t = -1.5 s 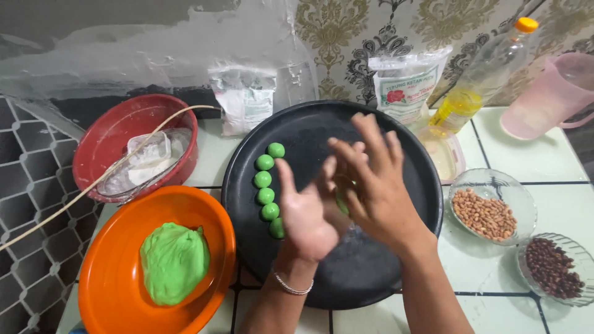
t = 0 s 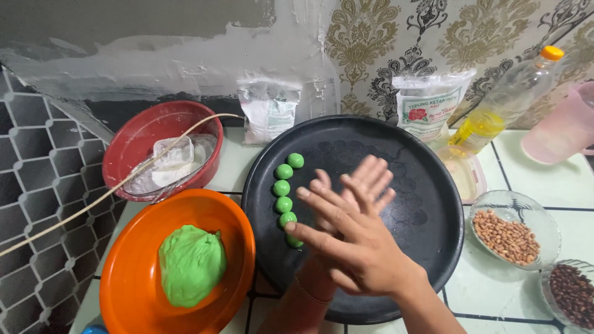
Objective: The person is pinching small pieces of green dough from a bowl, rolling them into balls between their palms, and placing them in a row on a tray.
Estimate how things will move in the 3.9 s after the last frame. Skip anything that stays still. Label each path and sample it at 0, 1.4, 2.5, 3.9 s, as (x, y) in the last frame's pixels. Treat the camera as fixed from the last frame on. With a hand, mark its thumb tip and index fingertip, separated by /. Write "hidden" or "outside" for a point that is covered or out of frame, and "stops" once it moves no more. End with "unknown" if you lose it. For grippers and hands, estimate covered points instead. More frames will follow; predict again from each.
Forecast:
small piece of green dough: hidden (376, 215) hidden (362, 188)
left hand: (310, 171)/(367, 151) (337, 171)/(396, 171) (312, 175)/(380, 166) (362, 187)/(363, 179)
right hand: (339, 256)/(300, 218) (372, 189)/(371, 148) (344, 213)/(337, 177) (368, 196)/(365, 167)

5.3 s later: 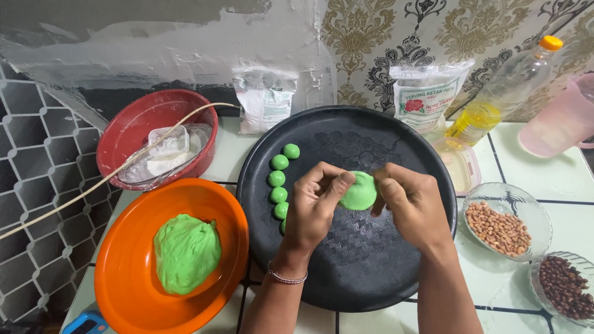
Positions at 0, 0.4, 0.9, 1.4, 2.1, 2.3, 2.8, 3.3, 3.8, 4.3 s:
left hand: (349, 177)/(352, 179) (357, 182)/(359, 177) (363, 185)/(351, 164) (362, 184)/(355, 177) (349, 178)/(352, 173) (354, 179)/(358, 176) (350, 176)/(352, 170) (351, 177)/(354, 172) (348, 172)/(353, 172) (356, 178)/(358, 177)
right hand: (375, 179)/(367, 197) (385, 173)/(364, 171) (375, 172)/(365, 172) (364, 176)/(358, 174) (367, 180)/(354, 169) (364, 179)/(355, 167) (373, 171)/(364, 160) (377, 174)/(363, 160) (374, 170)/(362, 170) (369, 173)/(359, 171)

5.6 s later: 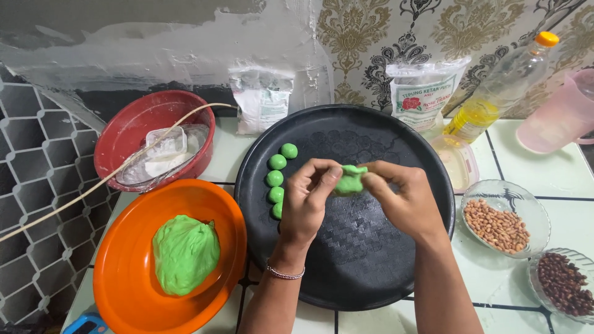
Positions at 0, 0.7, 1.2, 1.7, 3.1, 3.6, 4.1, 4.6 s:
small piece of green dough: (350, 180) (355, 188) (359, 188) (353, 190) (361, 188) (350, 196) (361, 191) (359, 198)
left hand: (337, 169)/(342, 167) (357, 181)/(359, 181) (354, 179)/(353, 175) (348, 175)/(353, 175) (351, 177)/(352, 169) (349, 176)/(352, 167) (356, 183)/(356, 175) (356, 185)/(360, 176)
right hand: (366, 171)/(355, 177) (369, 171)/(371, 193) (366, 167)/(367, 185) (369, 166)/(360, 174) (380, 166)/(368, 170) (362, 179)/(365, 198) (378, 172)/(375, 199) (366, 175)/(360, 183)

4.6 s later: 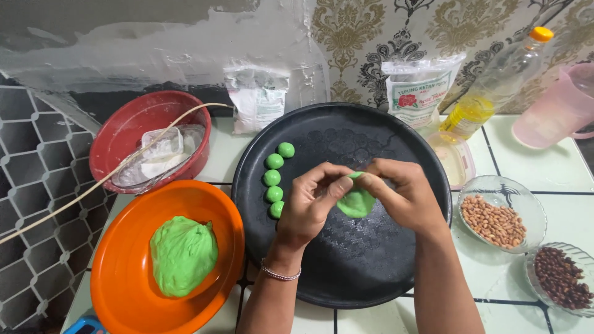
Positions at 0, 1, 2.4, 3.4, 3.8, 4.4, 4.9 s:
small piece of green dough: (355, 197) (350, 188) (357, 177) (357, 180) (344, 184) (349, 186) (353, 182)
left hand: (353, 184)/(356, 174) (336, 167)/(350, 171) (356, 181)/(350, 170) (341, 171)/(349, 156) (327, 164)/(338, 177) (336, 167)/(345, 170) (344, 170)/(342, 163)
right hand: (362, 174)/(356, 181) (359, 174)/(354, 168) (373, 157)/(364, 148) (370, 159)/(361, 165) (366, 165)/(358, 161) (358, 169)/(353, 163) (369, 160)/(357, 159)

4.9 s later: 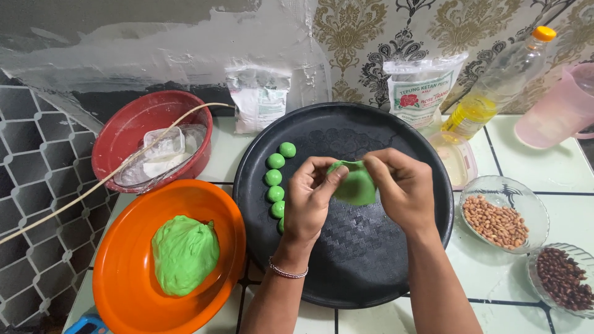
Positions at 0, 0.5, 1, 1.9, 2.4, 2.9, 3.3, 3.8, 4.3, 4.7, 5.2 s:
left hand: (344, 169)/(342, 163) (341, 167)/(345, 154) (342, 169)/(348, 174) (337, 167)/(345, 172) (331, 162)/(335, 156) (335, 165)/(336, 151) (338, 171)/(344, 161) (332, 165)/(337, 158) (340, 172)/(323, 142) (339, 170)/(307, 139) (341, 172)/(328, 144)
right hand: (370, 160)/(358, 159) (365, 164)/(358, 167) (364, 162)/(356, 169) (368, 164)/(362, 165) (361, 164)/(357, 156) (366, 162)/(359, 158) (370, 158)/(362, 145) (376, 160)/(346, 158) (360, 162)/(355, 157) (363, 161)/(354, 153) (363, 163)/(358, 159)

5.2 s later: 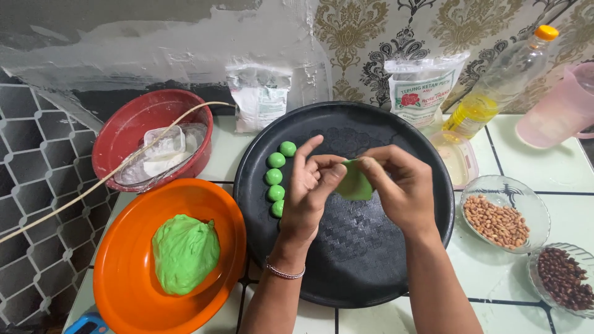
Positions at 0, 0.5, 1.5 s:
left hand: (342, 171)/(329, 143) (336, 164)/(343, 176) (338, 165)/(342, 168)
right hand: (364, 162)/(360, 158) (362, 181)/(355, 163) (373, 166)/(361, 157)

